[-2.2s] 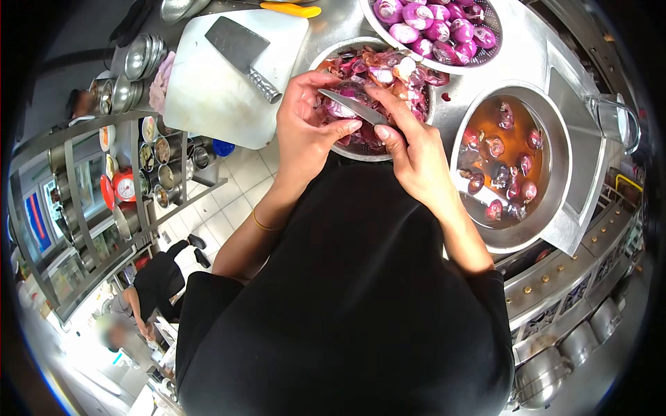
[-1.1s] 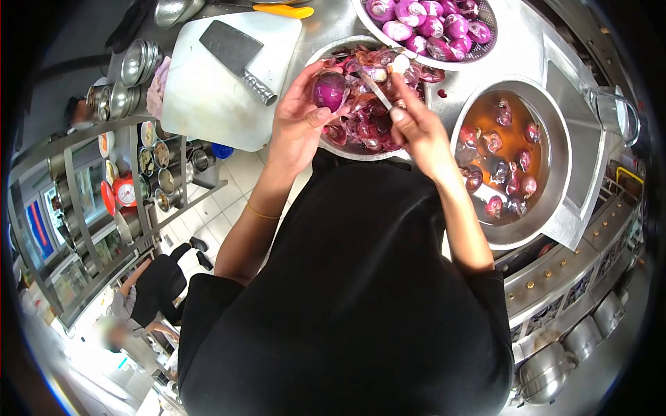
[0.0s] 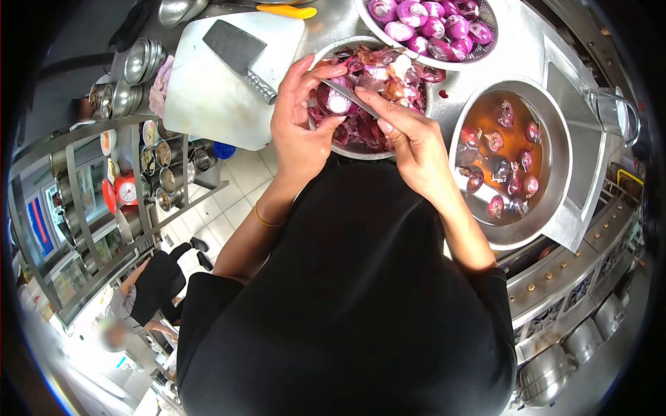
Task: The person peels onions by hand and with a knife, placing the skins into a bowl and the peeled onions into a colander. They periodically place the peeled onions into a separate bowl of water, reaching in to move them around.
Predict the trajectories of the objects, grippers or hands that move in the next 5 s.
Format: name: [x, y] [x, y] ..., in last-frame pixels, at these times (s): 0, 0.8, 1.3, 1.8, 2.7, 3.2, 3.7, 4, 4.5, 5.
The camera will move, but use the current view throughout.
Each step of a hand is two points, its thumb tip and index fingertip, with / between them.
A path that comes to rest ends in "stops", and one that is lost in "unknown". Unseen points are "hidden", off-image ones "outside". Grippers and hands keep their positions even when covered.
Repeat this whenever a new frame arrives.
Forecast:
small paring knife: [359, 102] [373, 110] [392, 125] [511, 233] [567, 250] [565, 246] [564, 247] [562, 246] [562, 240] [540, 221]
small red onion: [335, 98] [316, 88] [368, 26] [499, 21] hidden hidden hidden hidden hidden hidden
bright purple onion: hidden hidden hidden hidden [558, 183] [540, 189] [529, 173] [513, 157] [513, 151] [542, 201]
left hand: [353, 111]/[310, 51] [321, 96]/[315, 62] [372, 45]/[384, 11] [504, 34]/[516, 20] [566, 181]/[564, 180] [555, 181]/[549, 173] [534, 181]/[535, 168] [518, 164]/[517, 159] [514, 158]/[523, 143] [544, 209]/[550, 179]
right hand: [383, 118]/[366, 89] [389, 121]/[386, 77] [407, 152]/[417, 105] [506, 238]/[520, 222] [557, 264]/[566, 253] [557, 259]/[567, 248] [557, 260]/[566, 248] [555, 260]/[564, 247] [553, 255]/[562, 242] [532, 241]/[541, 223]

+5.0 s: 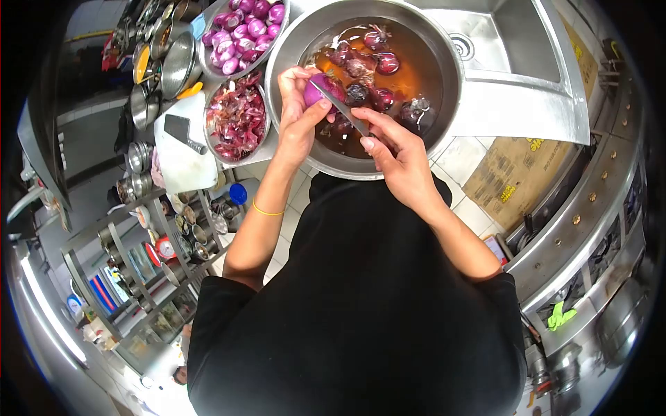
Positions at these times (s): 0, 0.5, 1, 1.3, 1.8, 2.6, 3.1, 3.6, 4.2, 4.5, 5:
small paring knife: [348, 112] [300, 120] [213, 128] [191, 131] [189, 126] [206, 124] [168, 140] [165, 138] [183, 111] [167, 139] [181, 104]
bright purple onion: [322, 94] [283, 124] [198, 138] [182, 145] [170, 135] [166, 142] [165, 135] [167, 136] [168, 138] [167, 137] [164, 140]
left hand: [328, 98]/[309, 69] [302, 131]/[266, 110] [211, 142]/[188, 131] [194, 146]/[173, 139] [174, 142]/[167, 126] [159, 147]/[163, 128] [171, 142]/[160, 123] [176, 142]/[162, 123] [175, 144]/[166, 125] [175, 143]/[163, 125] [175, 143]/[156, 128]
right hand: [365, 140]/[356, 113] [320, 149]/[309, 126] [218, 148]/[221, 121] [195, 144]/[196, 129] [189, 127]/[190, 122] [207, 125]/[212, 106] [180, 142]/[165, 127] [180, 140]/[160, 130] [188, 118]/[183, 105] [179, 142]/[164, 130] [187, 116]/[180, 104]

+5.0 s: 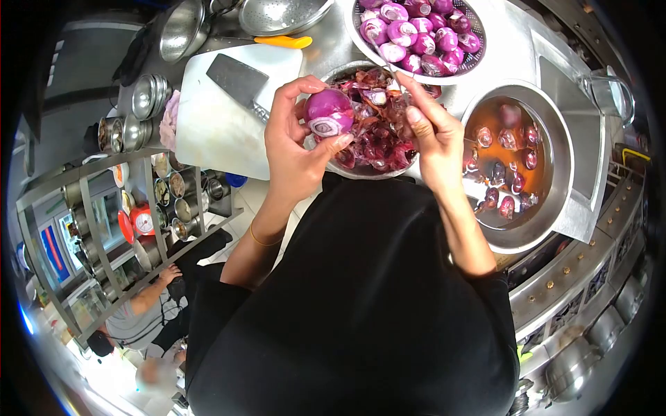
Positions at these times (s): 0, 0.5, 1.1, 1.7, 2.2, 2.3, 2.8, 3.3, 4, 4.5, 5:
small paring knife: [398, 81] [350, 126] [347, 116] [361, 98] [361, 107] [364, 106] [351, 118] [354, 121] [375, 104] [403, 98] [407, 92]
bright purple onion: [329, 113] [323, 107] [325, 111] [334, 107] [299, 107] [299, 108] [312, 109] [324, 109] [342, 110] [335, 110] [335, 121]
left hand: [353, 133]/[323, 82] [289, 101]/[316, 72] [324, 117]/[306, 81] [316, 107]/[317, 76] [280, 103]/[302, 77] [284, 108]/[297, 82] [328, 119]/[310, 77] [336, 120]/[312, 84] [332, 121]/[327, 73] [320, 114]/[331, 81] [305, 108]/[354, 100]
right hand: [403, 109]/[394, 78] [375, 148]/[372, 98] [365, 142]/[358, 97] [378, 118]/[360, 90] [378, 122]/[374, 95] [377, 123]/[374, 98] [371, 140]/[372, 108] [374, 140]/[368, 105] [390, 123]/[374, 95] [411, 118]/[401, 85] [418, 116]/[405, 79]

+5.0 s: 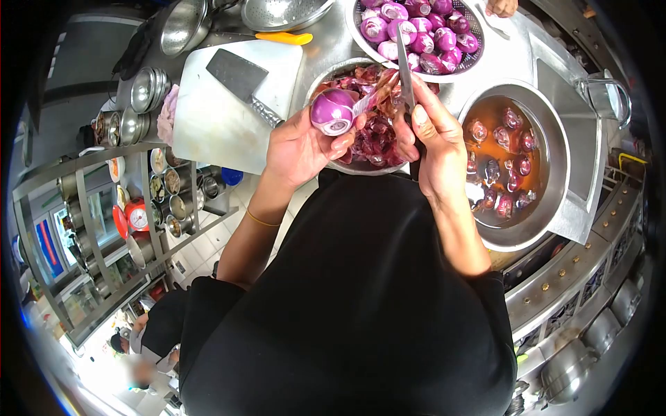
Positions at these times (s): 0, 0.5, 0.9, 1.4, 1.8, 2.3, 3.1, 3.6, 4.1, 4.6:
small paring knife: [406, 83] [376, 96] [341, 124] [341, 107] [402, 91] [331, 117] [318, 97] [372, 99] [496, 189] [553, 256]
bright purple onion: [334, 111] [301, 110] [310, 107] [323, 112] [311, 115] [306, 104] [304, 110] [290, 113] [417, 36] hidden
left hand: [305, 97]/[353, 92] [283, 108]/[309, 83] [334, 122]/[305, 74] [349, 126]/[320, 80] [306, 128]/[311, 81] [293, 107]/[312, 73] [293, 105]/[318, 80] [287, 123]/[290, 82] [425, 47]/[431, 29] [490, 28]/[483, 19]
right hand: [417, 106]/[404, 71] [393, 114]/[388, 84] [365, 139]/[358, 92] [362, 126]/[351, 94] [408, 107]/[397, 77] [353, 133]/[341, 88] [330, 119]/[327, 89] [382, 118]/[386, 86] [479, 195]/[497, 171] [554, 262]/[557, 243]

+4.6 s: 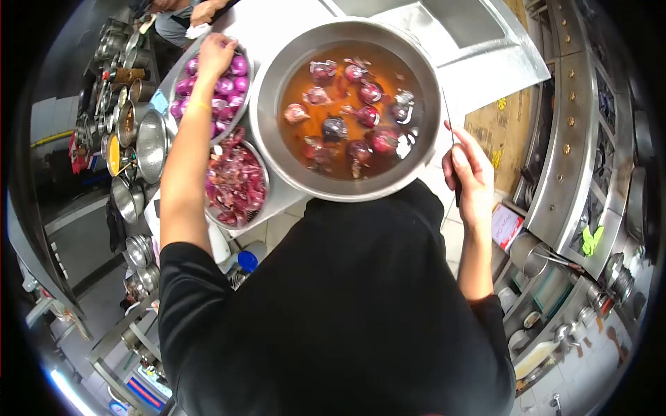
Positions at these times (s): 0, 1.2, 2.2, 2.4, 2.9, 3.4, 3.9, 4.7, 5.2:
small paring knife: [451, 140] [469, 80] [193, 216] [192, 209] [178, 213] [177, 213] [176, 200] [203, 180] [194, 209]
dark red onion: [323, 72] [322, 80] [202, 203] [199, 202] [198, 197] [196, 201] [197, 198] [200, 216] [201, 206]
left hand: [237, 39]/[228, 39] [346, 89]/[350, 51] [171, 219]/[171, 206] [169, 217]/[167, 206] [163, 211]/[168, 206] [157, 218]/[162, 202] [159, 218]/[167, 197] [180, 231]/[176, 212] [174, 220]/[178, 201]
right hand: [453, 148]/[447, 122] [477, 91]/[460, 71] [201, 224]/[194, 207] [198, 221]/[196, 202] [187, 218]/[174, 200] [188, 221]/[173, 201] [185, 205]/[176, 194] [203, 180]/[200, 178] [206, 212]/[192, 187]

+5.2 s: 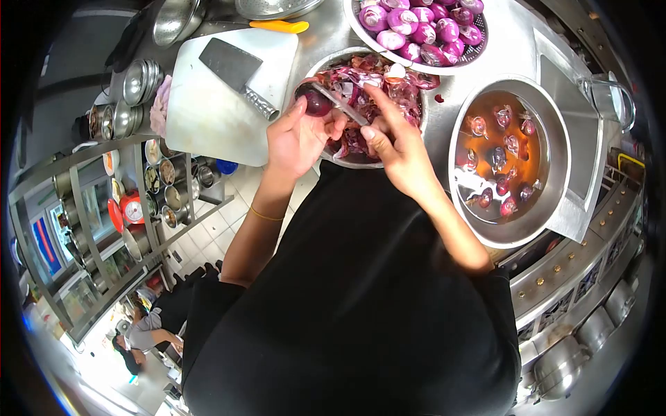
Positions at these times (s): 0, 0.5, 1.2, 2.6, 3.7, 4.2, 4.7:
small paring knife: [347, 108] [350, 102] [358, 84] [372, 103] [360, 99] [387, 106] [388, 106]
dark red onion: [314, 99] [333, 98] [343, 104] [322, 96] [336, 106] stops
left hand: [297, 93]/[321, 74] [345, 104]/[328, 72] [355, 115]/[344, 75] [332, 109]/[313, 79] [355, 122]/[322, 91] [317, 100]/[334, 84] [350, 125]/[338, 76]
right hand: [365, 130]/[372, 85] [362, 131]/[363, 99] [373, 105]/[362, 84] [388, 124]/[395, 83] [385, 124]/[372, 89] [396, 120]/[401, 86] [399, 124]/[406, 89]

